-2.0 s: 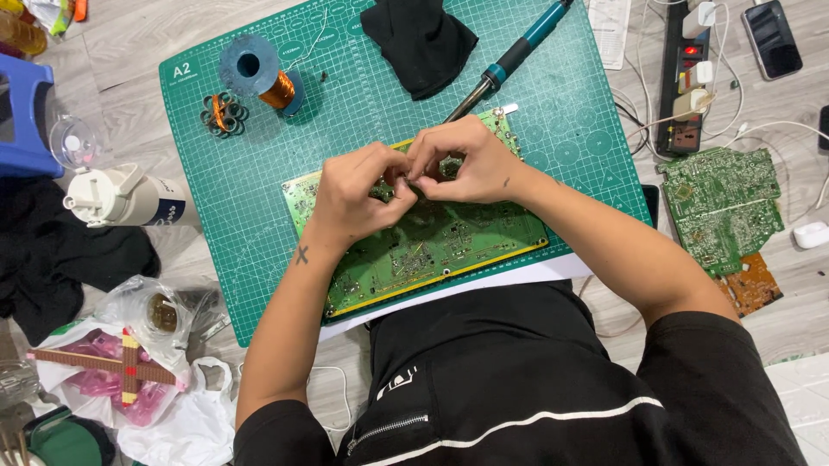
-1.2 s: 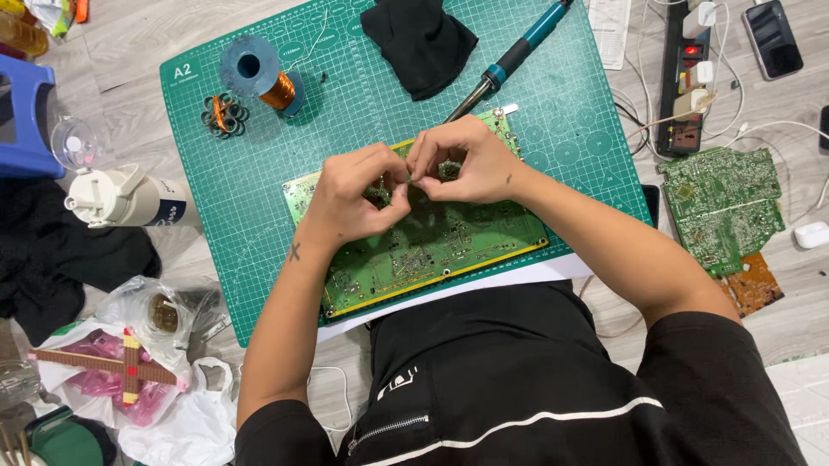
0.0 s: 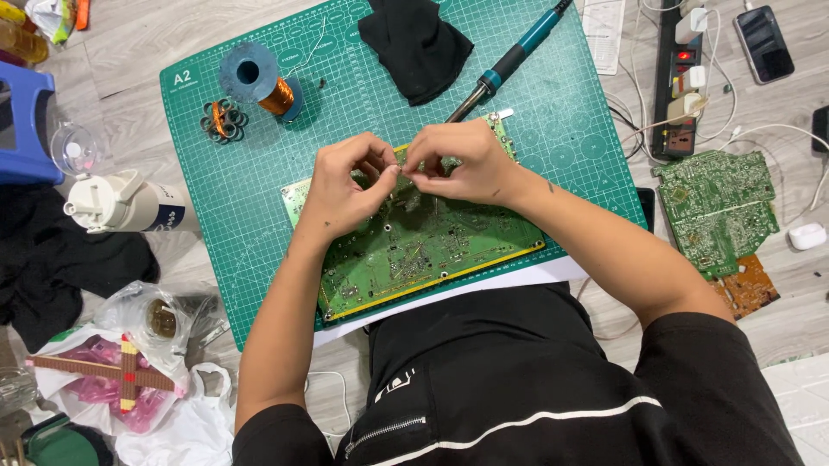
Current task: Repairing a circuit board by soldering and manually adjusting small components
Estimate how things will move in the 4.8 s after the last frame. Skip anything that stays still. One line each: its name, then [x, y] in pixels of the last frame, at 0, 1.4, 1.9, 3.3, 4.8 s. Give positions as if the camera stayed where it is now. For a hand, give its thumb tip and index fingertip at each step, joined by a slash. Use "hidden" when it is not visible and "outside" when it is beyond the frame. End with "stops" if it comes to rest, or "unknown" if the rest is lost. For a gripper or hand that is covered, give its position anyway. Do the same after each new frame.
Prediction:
short piece of thin wire: [402, 171] [395, 172] [401, 159] [398, 165] [408, 189]
left hand: [394, 168]/[391, 169] [393, 175]/[394, 173] [389, 167]/[394, 155] [394, 168]/[390, 166] [407, 198]/[403, 190]
right hand: [412, 170]/[405, 169] [411, 167]/[397, 175] [413, 164]/[404, 151] [411, 165]/[398, 161] [415, 190]/[410, 177]

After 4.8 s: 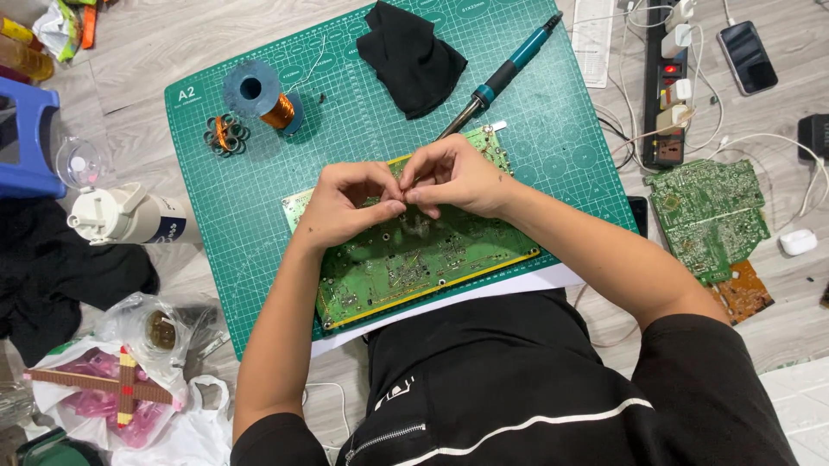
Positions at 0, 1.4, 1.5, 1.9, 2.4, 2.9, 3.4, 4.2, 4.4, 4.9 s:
short piece of thin wire: [404, 199] [400, 166] [400, 166] [401, 185] [403, 193] [400, 181] [393, 164] stops
left hand: [403, 208]/[400, 200] [388, 172]/[390, 167] [384, 165]/[390, 165] [392, 186]/[399, 183] [395, 198]/[399, 195] [395, 186]/[397, 185] [390, 163]/[388, 164] [382, 161]/[392, 159] stops
right hand: [411, 201]/[407, 188] [418, 172]/[410, 165] [415, 175]/[409, 163] [414, 188]/[405, 172] [414, 194]/[405, 184] [411, 186]/[407, 174] [406, 169]/[398, 165] stops

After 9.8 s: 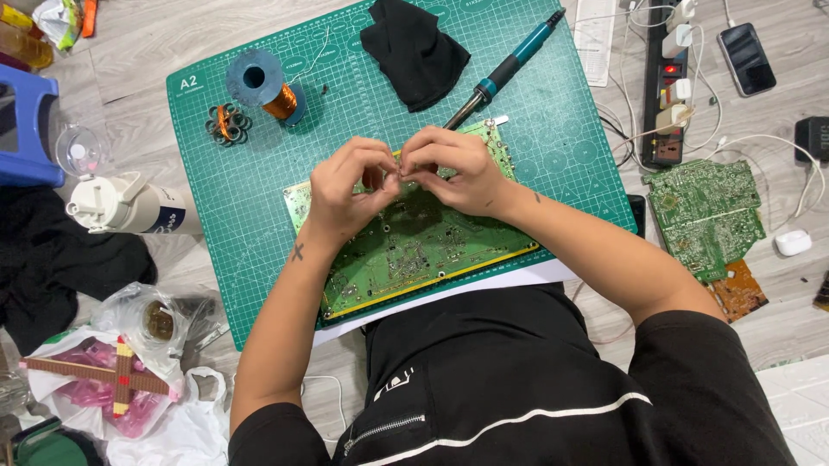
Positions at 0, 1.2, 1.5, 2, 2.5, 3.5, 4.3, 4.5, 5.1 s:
left hand: [394, 162]/[392, 167] [408, 184]/[403, 181] [407, 175]/[398, 175] [400, 160]/[392, 166] [397, 170]/[391, 147] [405, 167]/[397, 143] [401, 163]/[389, 161] stops
right hand: [403, 170]/[402, 173] [411, 169]/[408, 169] [410, 169]/[410, 168] [409, 169]/[410, 170] [414, 162]/[414, 153] [417, 155]/[415, 158] [412, 159]/[414, 161] [413, 162]/[414, 164] [411, 165]/[414, 169]

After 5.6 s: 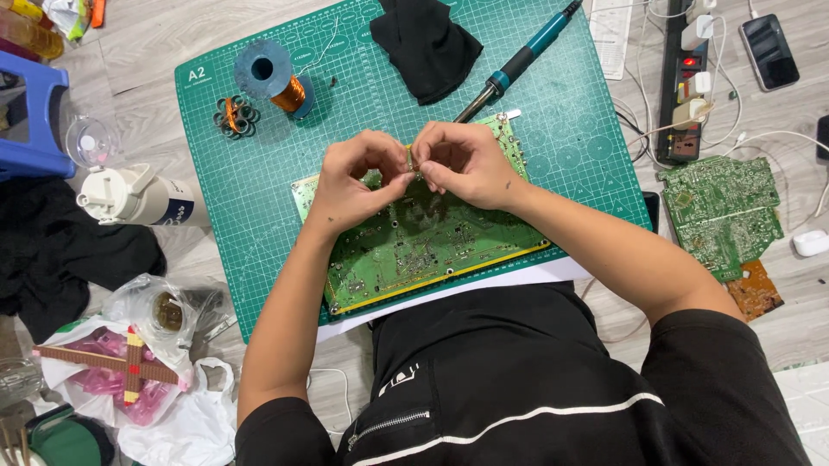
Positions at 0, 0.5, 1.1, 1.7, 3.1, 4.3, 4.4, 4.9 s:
left hand: [410, 173]/[399, 163] [407, 171]/[397, 167] [406, 165]/[401, 156] [404, 170]/[386, 150] [411, 184]/[404, 159] [406, 184]/[395, 144] stops

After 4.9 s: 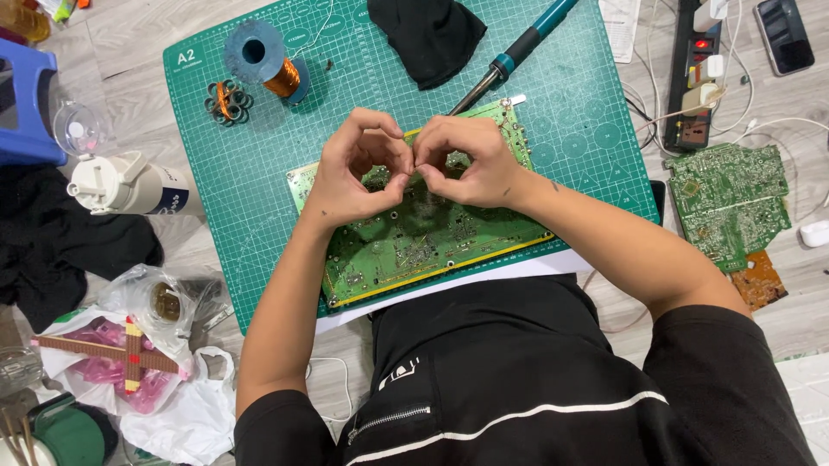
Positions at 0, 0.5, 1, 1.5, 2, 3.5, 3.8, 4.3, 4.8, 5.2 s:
left hand: [406, 176]/[397, 134] [408, 178]/[397, 134] [405, 176]/[397, 131] [402, 173]/[392, 131] [410, 174]/[389, 131] [406, 162]/[386, 136] [407, 160]/[385, 122] [406, 164]/[390, 129] [409, 165]/[394, 142] [406, 172]/[377, 130]

